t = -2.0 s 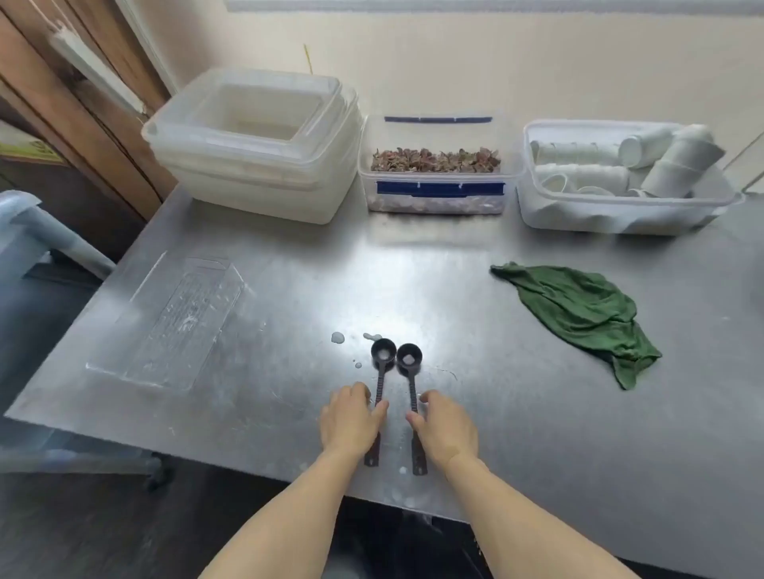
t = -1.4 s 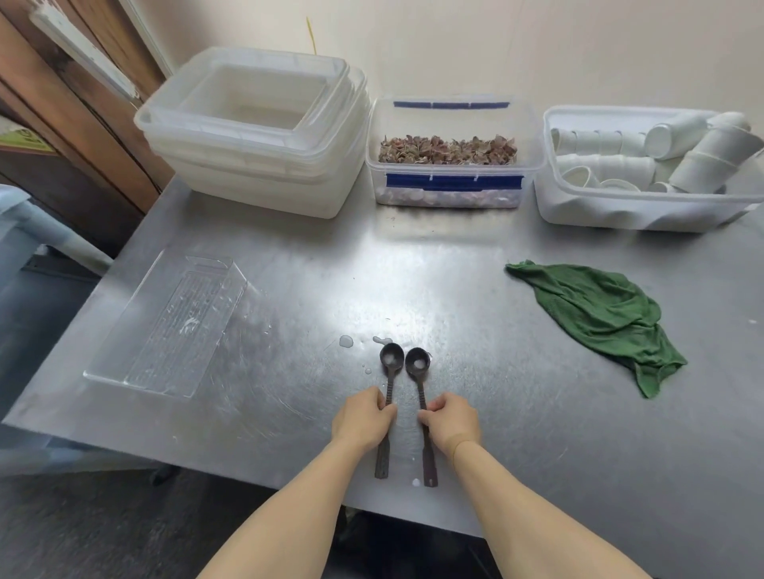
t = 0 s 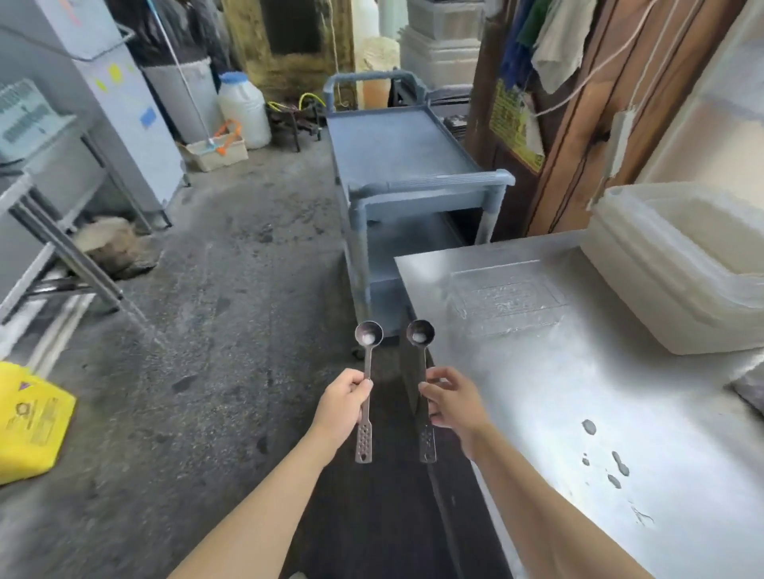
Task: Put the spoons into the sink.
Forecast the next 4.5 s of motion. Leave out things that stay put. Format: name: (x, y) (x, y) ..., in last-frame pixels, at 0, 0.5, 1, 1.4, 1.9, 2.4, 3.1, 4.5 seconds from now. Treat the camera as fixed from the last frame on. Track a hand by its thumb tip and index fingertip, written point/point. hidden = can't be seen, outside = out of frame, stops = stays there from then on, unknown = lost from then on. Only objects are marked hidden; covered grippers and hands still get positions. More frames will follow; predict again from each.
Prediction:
dark brown measuring spoon: (366, 389) (121, 430) outside outside outside outside outside outside
dark brown measuring spoon: (424, 389) (185, 401) outside outside outside outside outside outside
left hand: (367, 382)/(370, 391) (136, 422)/(133, 432) outside outside outside outside outside outside
right hand: (423, 387)/(423, 383) (197, 400)/(193, 396) outside outside outside outside outside outside

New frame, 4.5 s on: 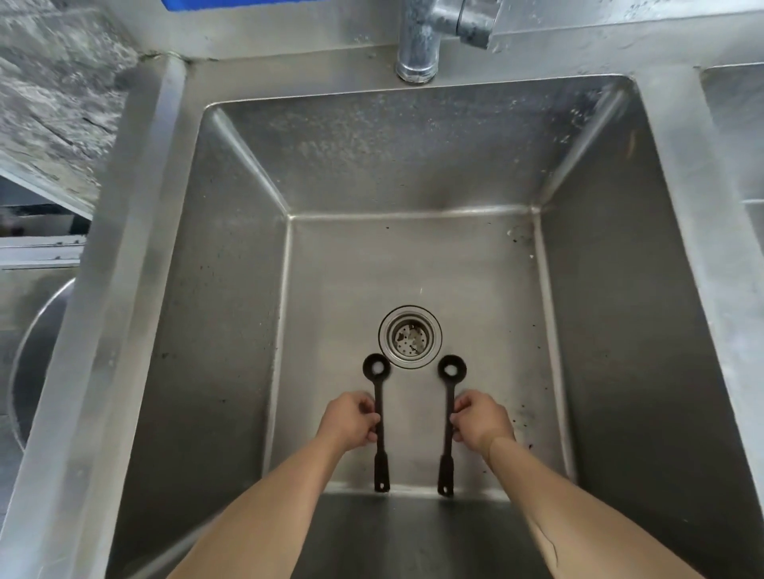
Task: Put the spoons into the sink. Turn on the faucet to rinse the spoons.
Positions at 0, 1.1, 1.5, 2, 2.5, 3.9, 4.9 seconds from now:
dark brown measuring spoon: (380, 420) (312, 327) (312, 327) (312, 327) (312, 327) (312, 327) (351, 419)
chrome faucet lever: (487, 12) outside outside outside outside outside outside
left hand: (370, 419)/(372, 418) outside outside outside outside (301, 278)/(304, 267) (376, 400)/(377, 403)
right hand: (456, 418)/(450, 414) outside outside/(494, 3) outside/(490, 15) outside/(490, 22) (457, 245)/(449, 250) (377, 391)/(377, 386)

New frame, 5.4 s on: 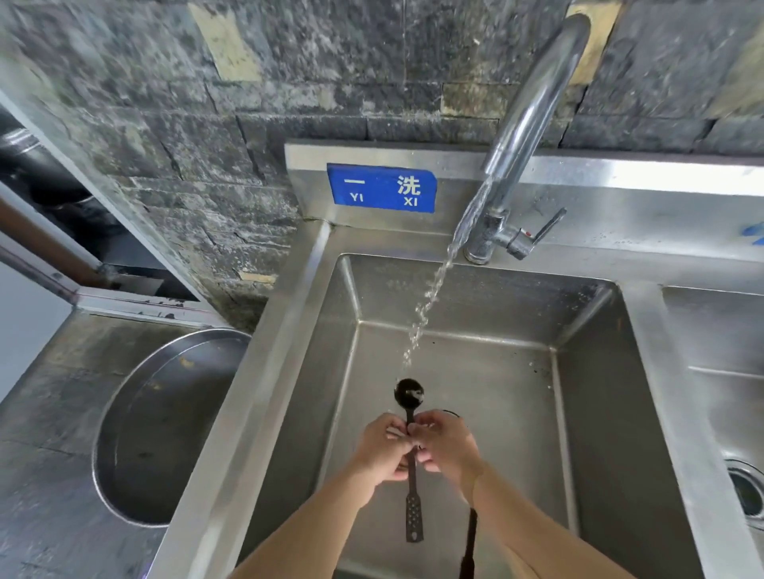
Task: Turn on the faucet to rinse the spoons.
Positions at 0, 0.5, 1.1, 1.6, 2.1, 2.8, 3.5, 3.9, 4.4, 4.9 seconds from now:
dark brown measuring spoon: (412, 457) (380, 442) (389, 410) (396, 420) (385, 395) (444, 313) (378, 416) (396, 406) (399, 403) (407, 452)
left hand: (415, 438)/(408, 434) (389, 420)/(391, 418) (392, 437)/(401, 446) (395, 446)/(404, 456) (388, 422)/(388, 408) (415, 364)/(422, 340) (371, 471)/(374, 453) (394, 454)/(399, 441) (390, 454)/(405, 455) (383, 488)/(390, 493)
right hand: (411, 432)/(408, 429) (397, 413)/(391, 411) (397, 367)/(388, 341) (409, 361)/(403, 344) (399, 360)/(399, 354) (468, 285)/(465, 274) (393, 381)/(389, 368) (396, 369)/(407, 341) (392, 373)/(408, 339) (432, 438)/(438, 406)

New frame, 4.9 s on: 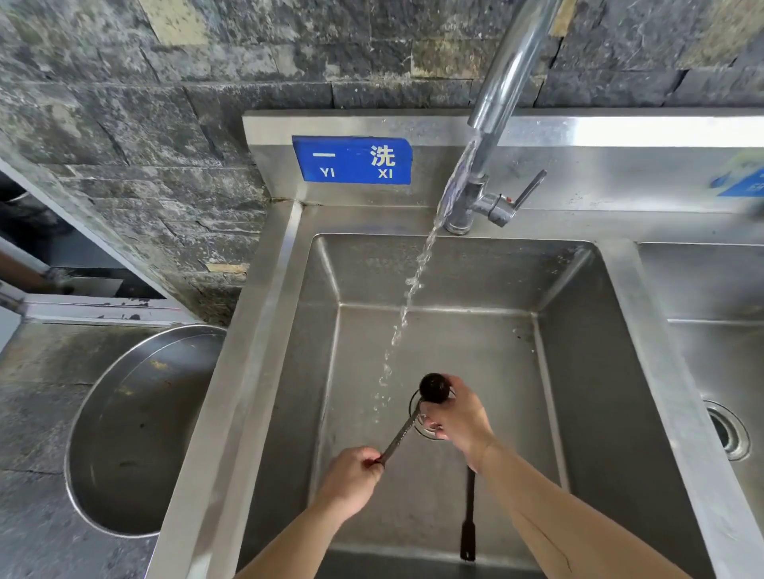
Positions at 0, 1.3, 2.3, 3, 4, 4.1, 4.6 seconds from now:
dark brown measuring spoon: (403, 431) (409, 486) stops
dark brown measuring spoon: (470, 495) (470, 495) (437, 408) (368, 441) (396, 345) (402, 332) (426, 288)
left hand: (381, 469)/(390, 473) (463, 501)/(451, 502) (441, 437)/(441, 439) (372, 469)/(379, 465) (406, 384)/(394, 404) (402, 367)/(401, 374) (383, 348)/(403, 325)
right hand: (427, 414)/(429, 383) (479, 467)/(482, 467) (431, 391)/(437, 359) (379, 397)/(380, 374) (424, 272)/(408, 284) (438, 250)/(422, 264) (474, 207)/(450, 222)

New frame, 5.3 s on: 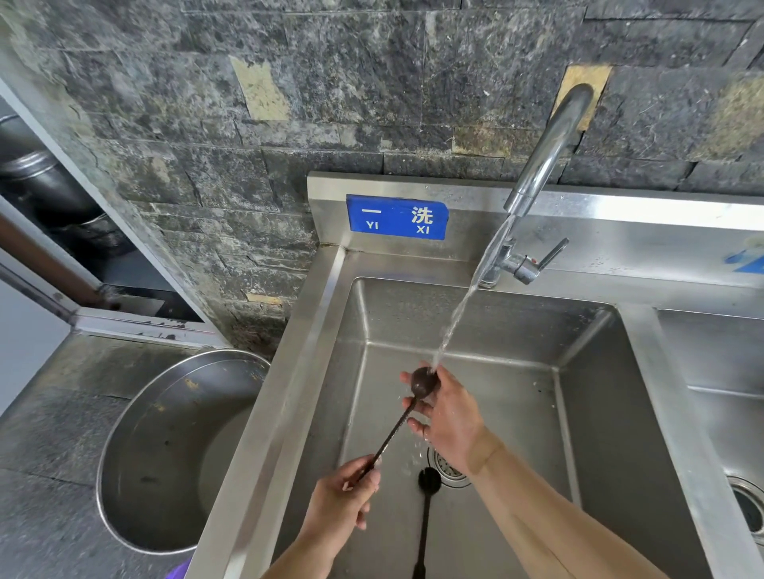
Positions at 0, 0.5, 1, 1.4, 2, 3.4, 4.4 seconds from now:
dark brown measuring spoon: (424, 528) (424, 528) (424, 528) (424, 528) (424, 528) (430, 494) (395, 459)
dark brown measuring spoon: (393, 432) (408, 435) (404, 435) (420, 392) (459, 401) (470, 500) (444, 444)
left hand: (377, 475)/(383, 465) (389, 466)/(407, 483) (393, 462)/(410, 478) (416, 421)/(431, 431) (451, 445)/(457, 433) (432, 472)/(435, 484) (401, 436)/(414, 441)
right hand: (431, 369)/(410, 370) (440, 385)/(425, 359) (417, 399)/(416, 369) (421, 368)/(434, 336) (466, 390)/(469, 364) (466, 477)/(463, 458) (438, 423)/(437, 400)

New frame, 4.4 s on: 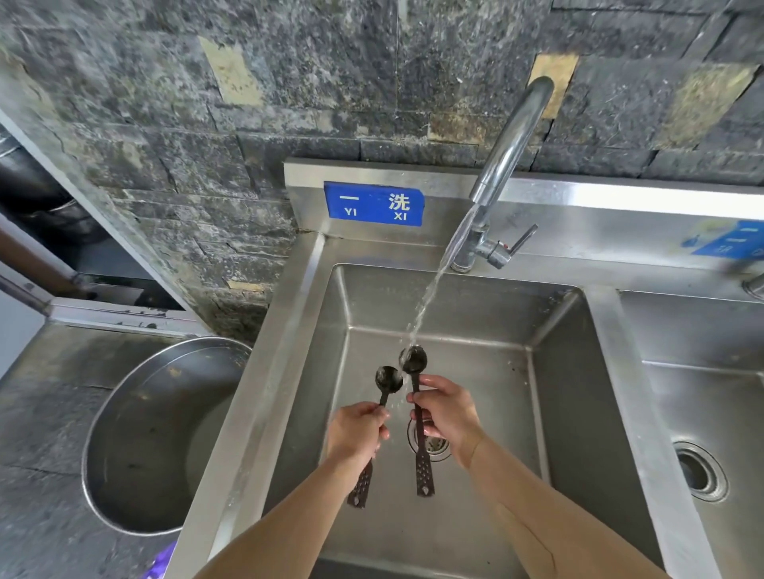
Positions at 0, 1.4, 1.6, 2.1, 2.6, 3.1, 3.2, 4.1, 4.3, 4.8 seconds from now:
dark brown measuring spoon: (374, 436) (400, 286) (398, 275) (376, 387) (379, 414) (390, 375) (392, 364) (394, 422) (395, 381) (398, 425)
dark brown measuring spoon: (419, 420) (426, 315) (426, 300) (411, 401) (411, 397) (416, 305) (417, 291) (454, 407) (454, 408) (452, 434)
left hand: (379, 414)/(391, 419) (406, 273)/(408, 268) (402, 263)/(405, 256) (376, 372)/(379, 363) (382, 395)/(383, 388) (394, 359)/(393, 352) (394, 349)/(394, 341) (404, 409)/(407, 404) (406, 373)/(407, 374) (399, 411)/(412, 412)
right hand: (414, 402)/(413, 380) (429, 299)/(431, 280) (428, 290)/(435, 268) (410, 387)/(411, 358) (400, 387)/(404, 362) (409, 293)/(415, 278) (412, 275)/(419, 261) (446, 398)/(452, 383) (445, 399)/(452, 384) (450, 424)/(438, 409)

